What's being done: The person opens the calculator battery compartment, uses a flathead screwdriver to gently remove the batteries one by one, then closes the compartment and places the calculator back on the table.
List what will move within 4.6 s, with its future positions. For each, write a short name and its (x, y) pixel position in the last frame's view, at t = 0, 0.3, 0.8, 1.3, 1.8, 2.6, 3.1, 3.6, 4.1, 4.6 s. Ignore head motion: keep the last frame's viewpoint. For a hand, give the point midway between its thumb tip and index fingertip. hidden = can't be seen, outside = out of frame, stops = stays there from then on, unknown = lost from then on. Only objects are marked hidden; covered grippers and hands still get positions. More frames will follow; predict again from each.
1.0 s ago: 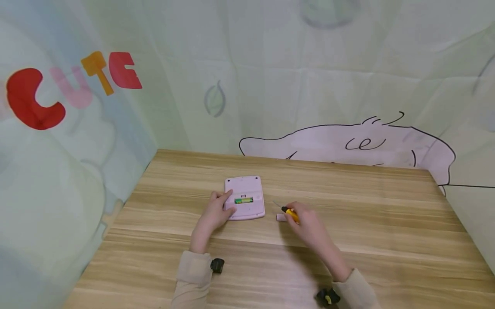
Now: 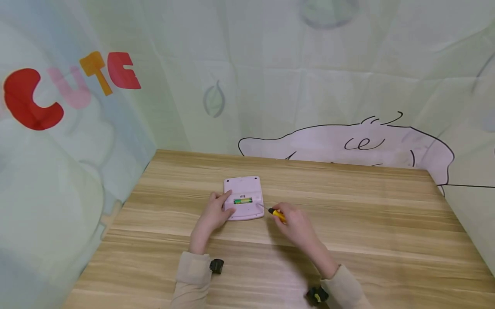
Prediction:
yellow-handled screwdriver: (277, 215) (275, 215) (273, 213) (271, 211) (266, 208) hidden hidden (262, 201) (269, 201) (273, 203)
right hand: (263, 212) (260, 213) (260, 211) (258, 211) (256, 209) (253, 202) (246, 202) (252, 202) (256, 202) (259, 204)

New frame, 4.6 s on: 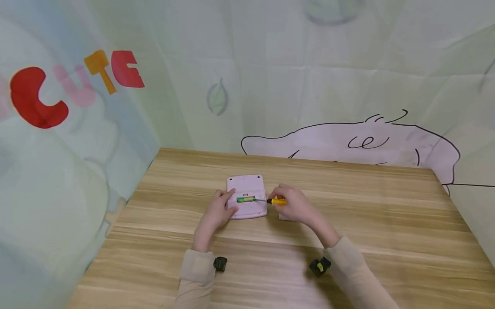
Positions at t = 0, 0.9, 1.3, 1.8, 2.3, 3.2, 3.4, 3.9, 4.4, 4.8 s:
yellow-handled screwdriver: (276, 202) (277, 203) (277, 203) (278, 204) (278, 203) (279, 204) (280, 204) (285, 207) (290, 210) (293, 211)
right hand: (262, 203) (263, 203) (263, 204) (263, 204) (263, 204) (264, 204) (266, 204) (271, 207) (275, 208) (279, 210)

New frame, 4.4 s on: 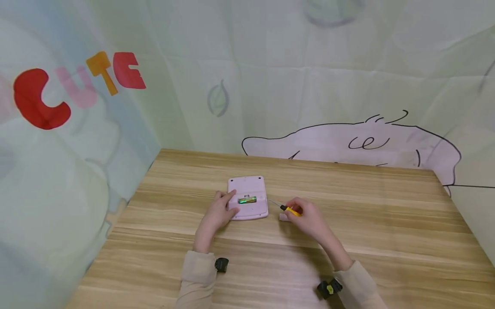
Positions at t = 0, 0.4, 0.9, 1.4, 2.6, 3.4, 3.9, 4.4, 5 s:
yellow-handled screwdriver: (290, 210) (293, 212) (300, 213) (307, 215) (324, 223) (333, 225) (342, 227) (347, 228) (347, 229)
right hand: (275, 209) (279, 210) (287, 211) (293, 213) (310, 220) (321, 223) (330, 225) (333, 227) (334, 228)

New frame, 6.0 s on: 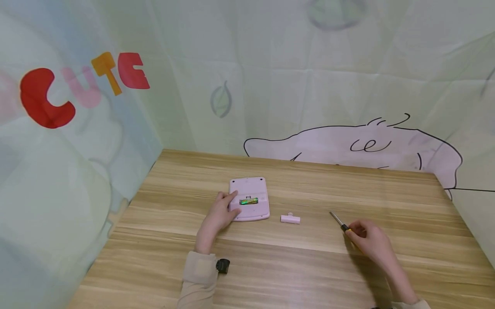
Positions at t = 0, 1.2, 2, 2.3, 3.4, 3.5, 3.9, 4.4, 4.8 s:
right hand: (336, 229) (333, 218) (320, 211) (311, 211) (290, 211) (287, 210) (279, 209) (272, 209) (266, 209)

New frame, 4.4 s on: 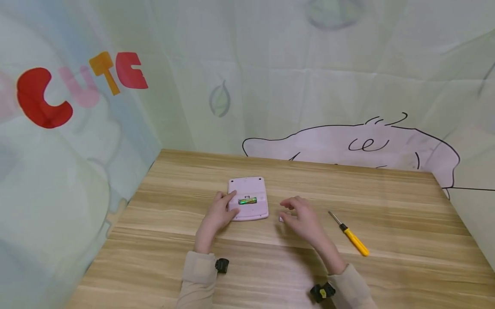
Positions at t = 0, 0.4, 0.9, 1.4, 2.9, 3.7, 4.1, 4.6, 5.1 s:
right hand: (270, 208) (265, 208) (258, 208) (252, 205) (243, 200) stops

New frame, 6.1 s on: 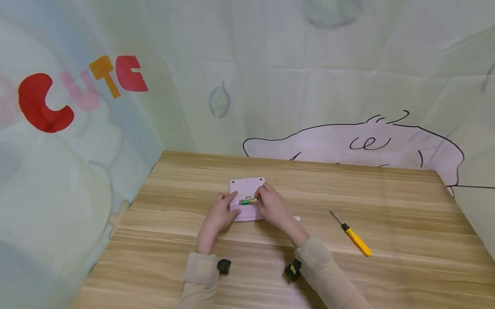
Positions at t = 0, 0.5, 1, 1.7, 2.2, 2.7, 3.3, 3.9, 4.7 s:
green and gold battery: (251, 202) (253, 202) (257, 202) (261, 202) (266, 201) (274, 204) (281, 206) (290, 207) (299, 210)
right hand: (246, 199) (248, 200) (252, 201) (257, 202) (262, 201) (269, 203) (277, 205) (285, 207) (293, 210)

